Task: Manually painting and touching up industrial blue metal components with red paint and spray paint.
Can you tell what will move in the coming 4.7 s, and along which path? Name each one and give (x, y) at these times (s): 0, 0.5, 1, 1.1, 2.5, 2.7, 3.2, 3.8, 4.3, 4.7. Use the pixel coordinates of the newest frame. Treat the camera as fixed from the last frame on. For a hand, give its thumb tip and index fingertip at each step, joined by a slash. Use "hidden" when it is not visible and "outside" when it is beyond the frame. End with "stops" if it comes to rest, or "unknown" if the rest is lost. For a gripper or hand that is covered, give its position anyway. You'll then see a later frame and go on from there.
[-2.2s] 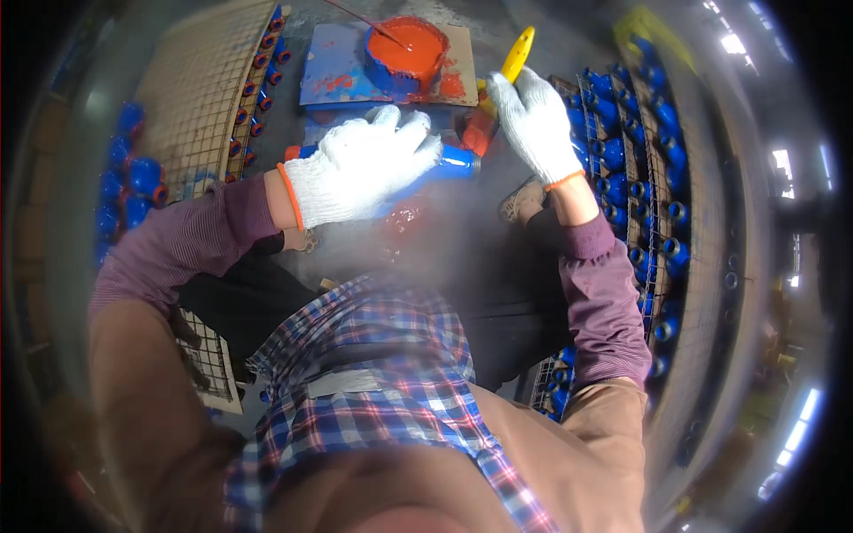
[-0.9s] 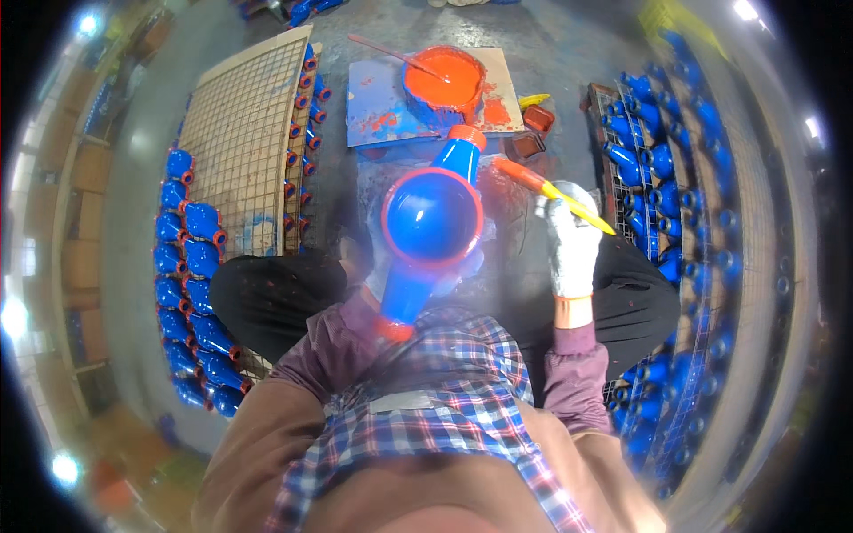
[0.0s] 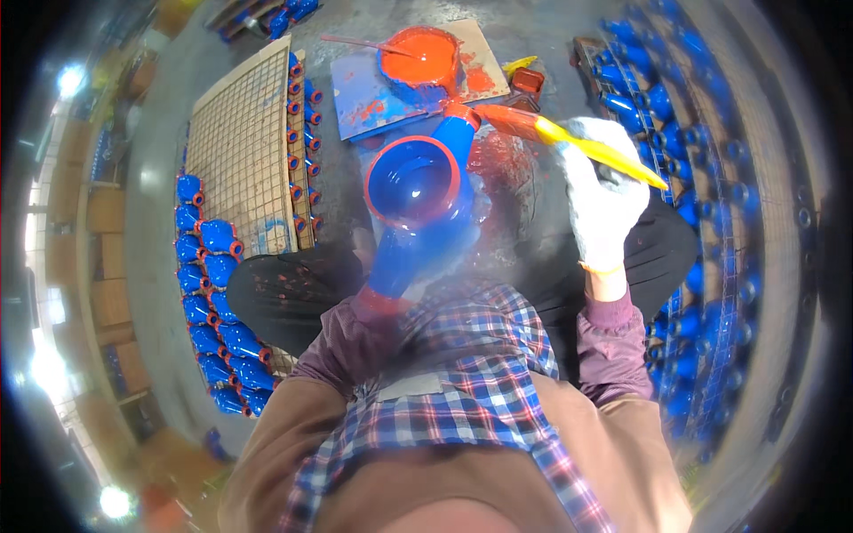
blue metal valve body: (417, 197) (430, 181) (450, 168) (451, 168) (449, 197) (456, 199) (453, 201) (461, 208) (456, 208) (449, 199)
yellow-handled paintbrush: (560, 136) (544, 176) (505, 244) (505, 234) (459, 258) (463, 264) (460, 262) (459, 267) (455, 265) (456, 260)
spray paint can: hidden hidden hidden hidden (676, 258) (682, 261) (569, 248) (587, 258) (581, 246) (628, 274)
left hand: (419, 189)/(465, 184) (421, 172)/(474, 165) (417, 161)/(481, 162) (414, 159)/(476, 163) (387, 165)/(436, 154) (395, 175)/(446, 157) (412, 169)/(443, 154) (409, 175)/(450, 156) (407, 176)/(449, 162) (387, 173)/(438, 158)
right hand: (559, 154)/(574, 130) (547, 196)/(552, 174) (514, 240)/(499, 216) (517, 241)/(506, 217) (683, 261)/(725, 259) (678, 265)/(759, 234) (550, 257)/(567, 174) (563, 270)/(589, 191) (562, 254)/(582, 175) (604, 282)/(647, 207)

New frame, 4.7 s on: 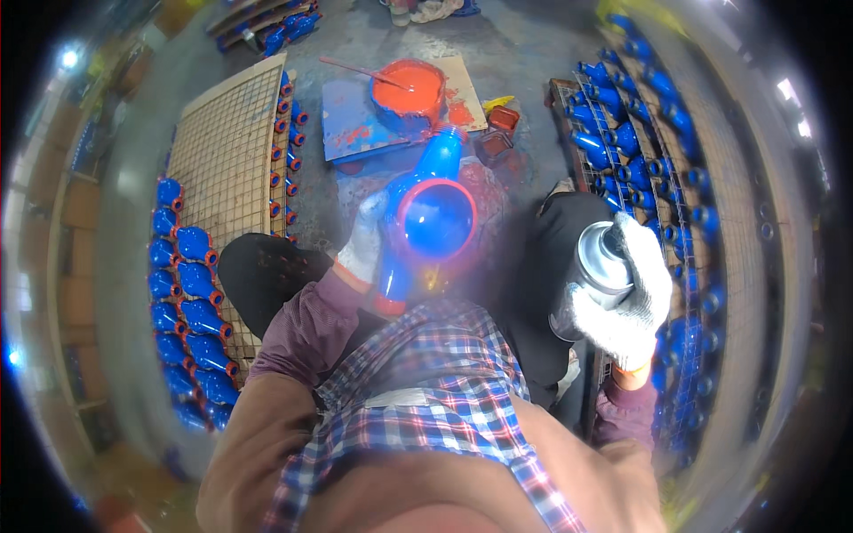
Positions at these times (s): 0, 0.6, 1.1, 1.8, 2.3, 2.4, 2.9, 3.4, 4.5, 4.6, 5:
blue metal valve body: (428, 220) (418, 223) (401, 195) (388, 185) (398, 198) (382, 202) (363, 201) (367, 190) (397, 233) (404, 241) (398, 234)
yellow-handled paintbrush: (432, 277) (426, 279) (425, 250) (441, 234) (467, 228) (520, 173) (462, 81) (492, 103) (498, 164) (503, 169) (513, 188)
spray paint can: (594, 276) (596, 249) (574, 319) hidden hidden hidden hidden hidden hidden hidden hidden
left hand: (374, 190)/(419, 182) (375, 188)/(415, 193) (355, 172)/(421, 183) (369, 182)/(395, 160) (342, 181)/(397, 168) (323, 171)/(365, 160) (334, 175)/(359, 171) (385, 208)/(368, 167) (383, 218)/(393, 194) (385, 225)/(388, 202) (368, 239)/(415, 241)
right hand: (573, 286)/(609, 217) (575, 276)/(611, 212) (559, 319)/(588, 308) (475, 244)/(477, 209) (465, 232)/(458, 214) (509, 176)/(513, 164) (449, 81)/(463, 80) (493, 92)/(494, 92) (503, 179)/(498, 159) (508, 184)/(503, 163) (515, 205)/(515, 185)

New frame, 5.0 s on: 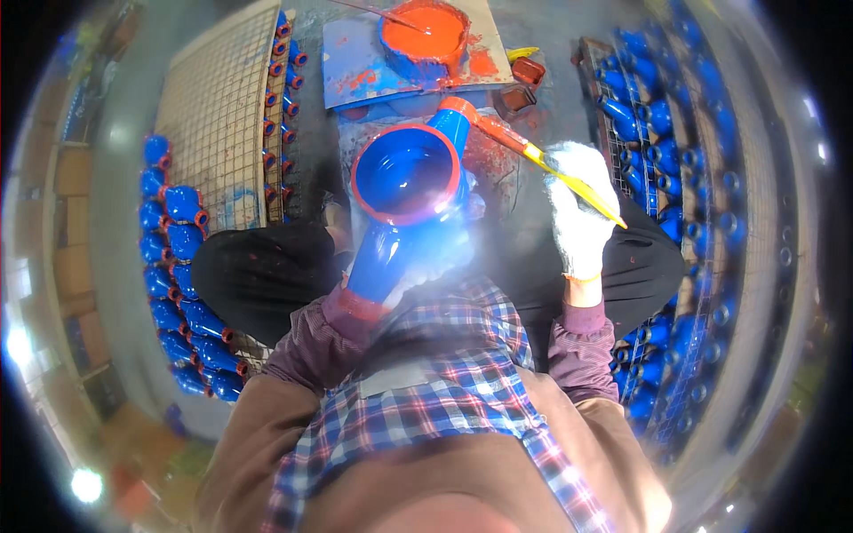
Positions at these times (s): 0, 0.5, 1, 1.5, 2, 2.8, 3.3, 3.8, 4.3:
blue metal valve body: (407, 197) (420, 149) (412, 91) (427, 88) (436, 88) (288, 53) (231, 89) (190, 159) hidden
yellow-handled paintbrush: (546, 163) (606, 182) (583, 220) (522, 223) (532, 208) (615, 186) (584, 133) (527, 103) (521, 74)
left hand: (373, 204)/(425, 204) (378, 111)/(432, 111) (362, 46)/(419, 48) (376, 52)/(428, 55) (391, 53)/(434, 57) (348, 94)/(247, 5) (218, 73)/(229, 70) (192, 142)/(179, 159) (185, 166)/(170, 164)
right hand: (545, 181)/(550, 160) (607, 186)/(616, 167) (574, 227)/(589, 212) (508, 239)/(521, 226) (523, 222)/(533, 204) (609, 195)/(620, 180) (570, 125)/(565, 114) (523, 111)/(525, 107) (512, 100)/(494, 74)

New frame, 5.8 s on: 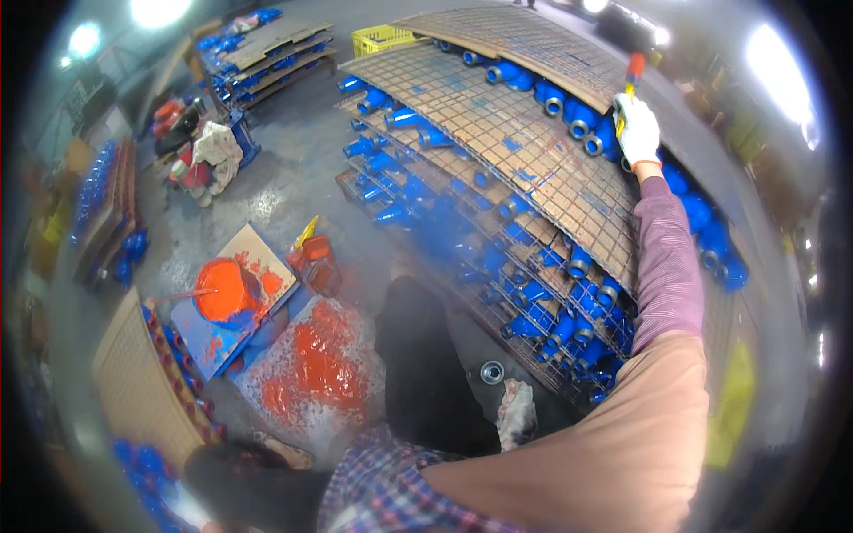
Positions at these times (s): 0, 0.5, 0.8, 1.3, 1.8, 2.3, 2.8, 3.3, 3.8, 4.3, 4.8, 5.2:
yellow-handled paintbrush: (629, 91) (607, 131) (603, 137) (593, 148) (579, 165) (396, 302) (221, 354) (274, 304) (298, 291) (247, 265) (291, 275) (277, 317)
blue metal valve body: hidden hidden hidden hidden hidden (319, 306) (276, 434) (270, 405) (254, 419) (270, 422) (267, 423) (256, 421)
cardboard sheet with wire mesh: (633, 83) (621, 95) hidden hidden hidden hidden hidden hidden hidden hidden hidden hidden
left hand: (178, 477)/(166, 480) (214, 511)/(211, 507) outside (322, 524)/(317, 519) outside outside (232, 401)/(257, 377) (214, 401)/(245, 374) (218, 419)/(248, 392) (232, 432)/(255, 408) (260, 437)/(248, 415) (260, 438)/(240, 397)
right hand: (620, 113)/(615, 100) (601, 151)/(597, 139) unknown

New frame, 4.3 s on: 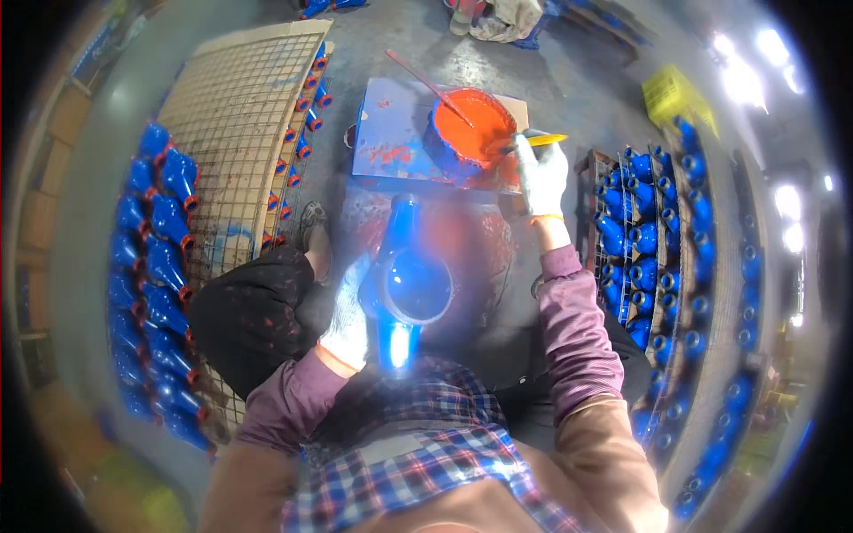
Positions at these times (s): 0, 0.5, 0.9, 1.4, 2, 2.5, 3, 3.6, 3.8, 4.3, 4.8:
yellow-handled paintbrush: (530, 143) (550, 193) (557, 229) (548, 242) (541, 285) (529, 252) (599, 296) (569, 258) (563, 289) (579, 277) (581, 237)
blue metal valve body: (407, 282) (401, 280) (429, 285) (423, 286) (414, 323) (423, 290) (429, 297) (412, 283) (408, 284) (428, 283) (394, 241)
left hand: (352, 253)/(401, 255) (385, 289)/(380, 251) (404, 299)/(449, 252) (402, 296)/(449, 248) (390, 302)/(409, 301) (422, 269)/(477, 277) (409, 356)/(435, 243) (398, 303)/(433, 250) (400, 310)/(423, 251) (414, 264)/(447, 262) (347, 187)/(412, 199)
right hand: (519, 137)/(528, 134) (564, 186)/(550, 184) (570, 212)/(555, 223) (537, 241)/(544, 231) (543, 298)/(549, 282) (531, 264)/(538, 246) (604, 308)/(607, 293) (578, 253)/(574, 241) (550, 291)/(560, 272) (577, 280)/(588, 264) (593, 235)/(593, 222)

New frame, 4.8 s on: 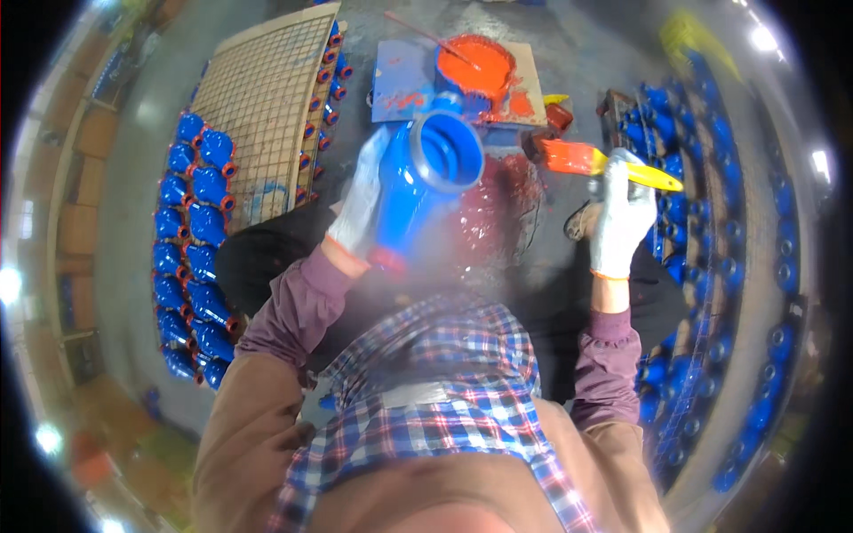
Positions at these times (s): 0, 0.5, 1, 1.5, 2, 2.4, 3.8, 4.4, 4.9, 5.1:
yellow-handled paintbrush: (606, 164) (515, 73) (574, 120) (597, 165) (602, 170) (599, 252) (586, 169) (578, 184) (612, 200) (646, 215)
blue metal valve body: (424, 173) (393, 192) (418, 179) (507, 239) (513, 228) (493, 200) (482, 218) (470, 220) (473, 229) (492, 228)
left hand: (374, 124)/(438, 136) (347, 156)/(419, 166) (363, 148)/(409, 139) (486, 276)/(519, 300) (487, 258)/(529, 263) (510, 215)/(474, 170) (478, 255)/(490, 186) (467, 207)/(515, 209) (460, 202)/(484, 177) (480, 271)/(508, 181)
right hand: (618, 161)/(617, 150) (507, 68)/(526, 70) (583, 111)/(574, 118) (611, 150)/(594, 164) (609, 153)/(603, 143) (577, 246)/(588, 232) (575, 171)/(578, 159) (585, 197)/(591, 180) (618, 210)/(620, 194) (655, 217)/(657, 201)

